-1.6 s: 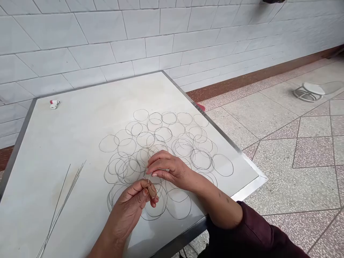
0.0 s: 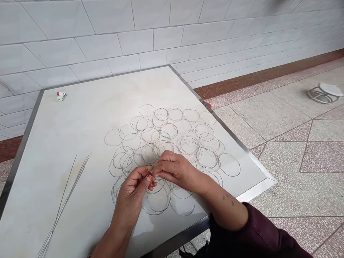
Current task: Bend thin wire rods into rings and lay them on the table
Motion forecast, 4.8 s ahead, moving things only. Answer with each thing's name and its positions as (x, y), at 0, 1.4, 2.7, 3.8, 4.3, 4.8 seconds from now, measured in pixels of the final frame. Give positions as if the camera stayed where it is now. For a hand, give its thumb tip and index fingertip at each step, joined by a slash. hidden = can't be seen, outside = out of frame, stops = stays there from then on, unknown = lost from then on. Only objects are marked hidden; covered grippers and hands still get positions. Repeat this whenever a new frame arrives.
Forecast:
thin wire ring: (157, 192) (161, 194) (161, 189) (163, 188) (157, 175) (149, 169)
left hand: (151, 174)/(153, 171) (155, 182)/(155, 161) (155, 185)/(154, 161) (156, 185)/(152, 160) (153, 183)/(143, 155) (143, 178)/(133, 155)
right hand: (156, 176)/(153, 176) (161, 177)/(159, 178) (161, 171)/(156, 172) (162, 166)/(154, 173) (158, 167)/(154, 157) (167, 149)/(160, 150)

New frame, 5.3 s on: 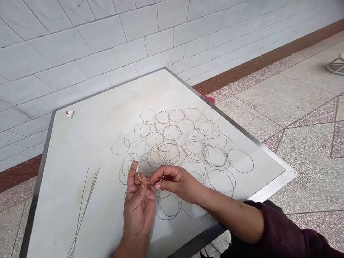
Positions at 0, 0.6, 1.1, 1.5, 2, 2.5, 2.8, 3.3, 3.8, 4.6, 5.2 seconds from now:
thin wire ring: (152, 168) (149, 166) (151, 165) (151, 165) (151, 165) (155, 167) (144, 206) (162, 184) (170, 201) (172, 239) outside
left hand: (146, 180)/(134, 164) (142, 178)/(131, 166) (145, 178)/(133, 165) (144, 178)/(132, 166) (145, 178)/(133, 166) (148, 178)/(139, 165) (156, 180)/(147, 165) (155, 178)/(148, 165) (163, 206)/(154, 181) outside/(142, 226) outside
right hand: (154, 189)/(153, 183) (155, 180)/(159, 167) (158, 181)/(153, 183) (160, 182)/(150, 185) (158, 185)/(151, 185) (164, 168)/(160, 166) (169, 154)/(164, 160) (166, 182)/(162, 176) (173, 181)/(171, 185) outside/(176, 199) outside/(145, 239)

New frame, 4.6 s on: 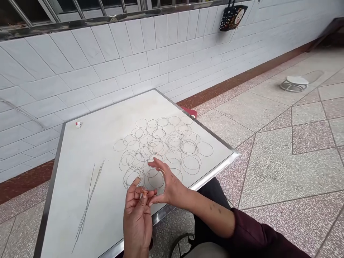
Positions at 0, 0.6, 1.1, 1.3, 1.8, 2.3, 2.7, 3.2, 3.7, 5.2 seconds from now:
thin wire ring: (154, 183) (137, 203) (150, 219) (157, 224) (176, 242) (165, 227) (169, 221) (166, 216) stops
left hand: (146, 191)/(137, 180) (130, 218)/(126, 201) (139, 245)/(133, 215) (148, 251)/(139, 218) outside/(163, 232) (160, 252)/(153, 223) (163, 246)/(158, 222) (156, 238)/(155, 223) (160, 239)/(155, 223) (158, 232)/(153, 218)
right hand: (148, 210)/(156, 159) (131, 237)/(139, 176) outside/(146, 194) outside/(150, 200) outside/(163, 215) outside/(158, 204) (164, 246)/(163, 200) (162, 243)/(160, 194) (161, 251)/(158, 197) (161, 251)/(160, 197)

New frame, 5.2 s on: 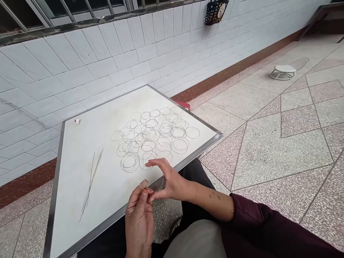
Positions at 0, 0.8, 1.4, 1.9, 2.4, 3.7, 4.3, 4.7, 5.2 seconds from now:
thin wire ring: (152, 178) (145, 179) (144, 178) (148, 177) (147, 176) (146, 178) (150, 180) (153, 182) (154, 182)
left hand: (146, 189)/(143, 183) (144, 188)/(142, 182) (142, 186)/(139, 182) (141, 187)/(139, 182) (139, 187)/(137, 184) (138, 186)/(136, 181) (142, 188)/(137, 177) (142, 188)/(137, 175) (145, 187)/(138, 174)
right hand: (149, 203)/(147, 165) (149, 197)/(149, 187) (149, 196)/(150, 186) (146, 184)/(149, 190) (145, 187)/(147, 189) (147, 184)/(150, 190) (147, 206)/(143, 163) (151, 210)/(151, 160) (150, 203)/(152, 161)

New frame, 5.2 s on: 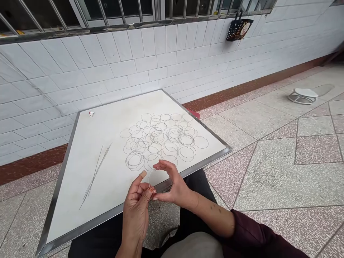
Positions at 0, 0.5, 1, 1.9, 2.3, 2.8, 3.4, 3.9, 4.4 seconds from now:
thin wire ring: (160, 183) (159, 183) (158, 184) (163, 196) (165, 197) (161, 191) (158, 197) (156, 196) (155, 191)
left hand: (150, 185)/(144, 172) (148, 184)/(142, 170) (147, 188)/(142, 172) (152, 190)/(140, 167) (155, 189)/(144, 169) (152, 183)/(143, 168) (150, 185)/(142, 167) (148, 187)/(146, 173) (145, 191)/(142, 174)
right hand: (152, 203)/(160, 162) (151, 203)/(159, 164) (151, 210)/(162, 162) (152, 193)/(148, 194) (154, 192)/(151, 193) (154, 183)/(154, 185) (151, 188)/(151, 191) (154, 184)/(152, 189) (154, 181)/(150, 186)

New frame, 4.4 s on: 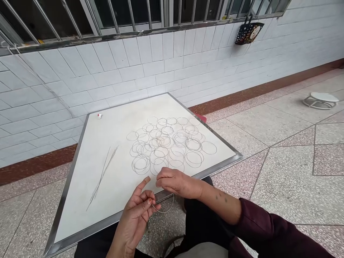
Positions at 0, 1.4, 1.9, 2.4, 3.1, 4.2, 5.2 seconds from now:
thin wire ring: (162, 198) hidden hidden (140, 133) hidden hidden hidden
straight thin wire rod: (103, 171) (103, 171) (103, 171) (103, 171) (103, 171) (101, 166) (93, 164)

